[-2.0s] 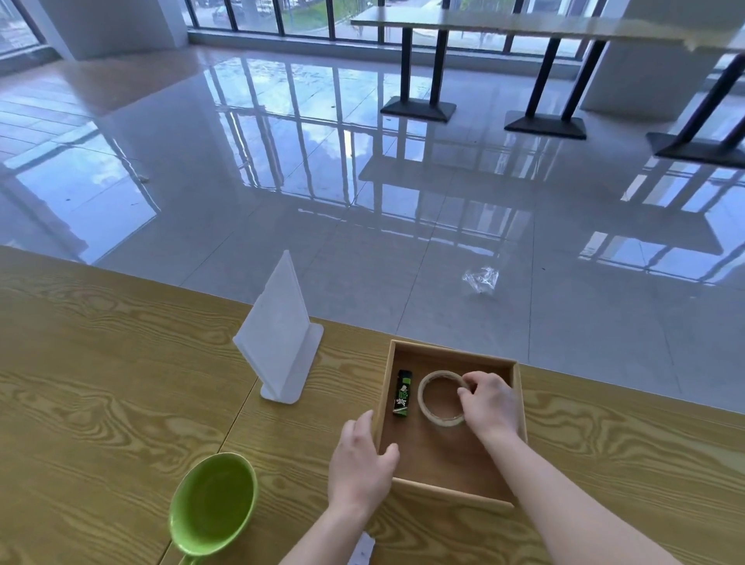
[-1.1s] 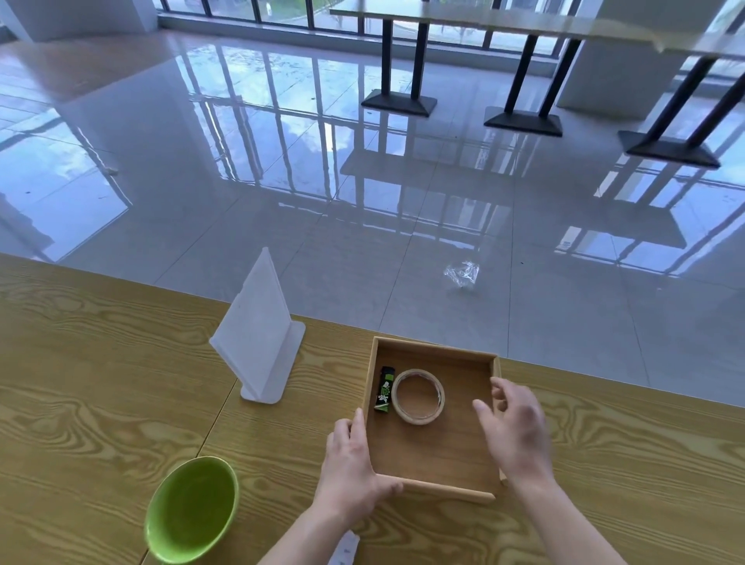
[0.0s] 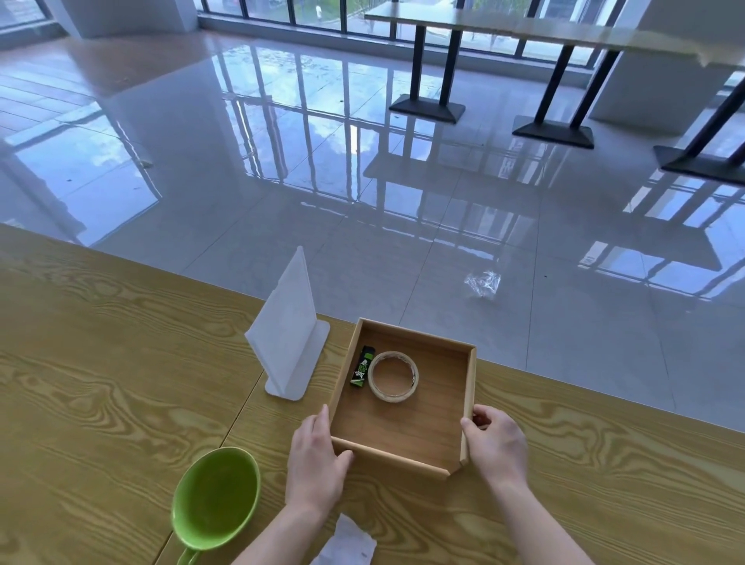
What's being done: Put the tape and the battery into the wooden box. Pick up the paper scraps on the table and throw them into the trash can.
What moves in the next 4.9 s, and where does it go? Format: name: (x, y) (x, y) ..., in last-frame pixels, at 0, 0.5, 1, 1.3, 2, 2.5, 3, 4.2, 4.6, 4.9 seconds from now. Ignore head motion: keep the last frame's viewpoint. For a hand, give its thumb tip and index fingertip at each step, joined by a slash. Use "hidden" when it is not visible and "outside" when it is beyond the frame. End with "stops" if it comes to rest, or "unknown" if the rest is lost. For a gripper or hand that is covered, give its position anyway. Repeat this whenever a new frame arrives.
roll of clear tape: (393, 376) (375, 372) stops
shallow wooden box: (405, 396) (387, 391) (387, 392) (386, 392) (383, 389) stops
left hand: (352, 447)/(320, 401) (332, 442)/(299, 402) (328, 440)/(297, 401) (328, 441)/(298, 403) (324, 443)/(295, 403) (327, 444)/(294, 402) (324, 469)/(309, 419) outside outside outside
right hand: (467, 416)/(473, 405) (447, 408)/(453, 397) (445, 412)/(452, 401) (445, 411)/(450, 401) (441, 408)/(447, 397) (438, 412)/(452, 398) (448, 431)/(460, 413) outside outside outside

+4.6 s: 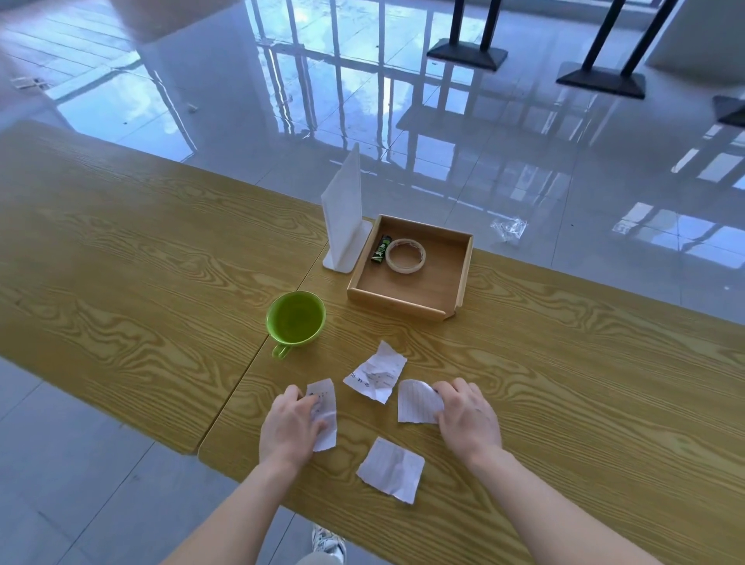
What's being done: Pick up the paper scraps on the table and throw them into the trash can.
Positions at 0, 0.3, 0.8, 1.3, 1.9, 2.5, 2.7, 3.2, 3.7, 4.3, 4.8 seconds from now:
white paper scrap with writing: (322, 415) (399, 446) (449, 460) (456, 446) (489, 410) (661, 538) outside outside outside outside outside
lined white paper scrap: (419, 402) (428, 390) (464, 400) (487, 407) (556, 419) outside outside outside outside outside outside
left hand: (325, 416)/(316, 393) (318, 420)/(316, 417) (448, 477)/(425, 429) (439, 437)/(432, 436) (469, 402)/(470, 403) (627, 513)/(632, 522) outside outside outside outside outside
right hand: (443, 410)/(436, 396) (447, 408)/(444, 408) (480, 419)/(474, 411) (503, 428)/(497, 416) (569, 448)/(569, 434) outside outside outside outside outside outside

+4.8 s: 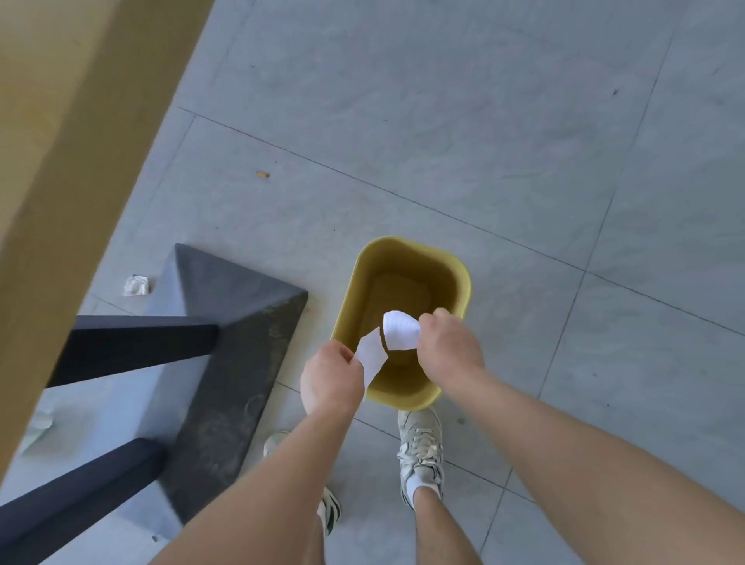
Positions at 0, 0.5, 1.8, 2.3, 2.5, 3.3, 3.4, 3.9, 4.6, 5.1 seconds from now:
left hand: (346, 360)/(353, 361) (361, 366)/(360, 353) unknown

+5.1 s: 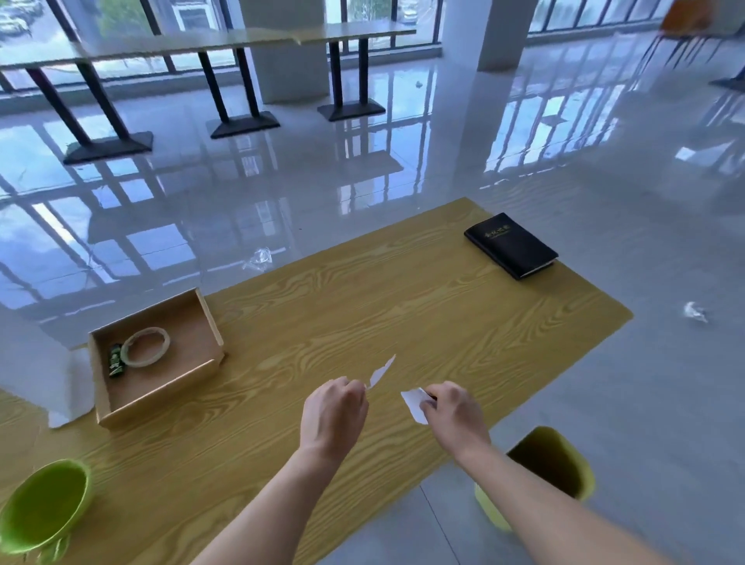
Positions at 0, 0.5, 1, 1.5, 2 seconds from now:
crumpled white paper scrap: (382, 372) (546, 369) (633, 397) (584, 442) (537, 472)
creased white paper scrap: (417, 404) (584, 399) (656, 437) (613, 468) (562, 475)
left hand: (356, 394)/(352, 410) (524, 382)/(520, 398) (607, 395)/(602, 408) (579, 438)/(576, 448) (529, 469)/(533, 478)
right hand: (433, 402)/(441, 415) (597, 401)/(618, 411) (675, 446)/(685, 456) (627, 476)/(635, 479) (576, 480)/(573, 478)

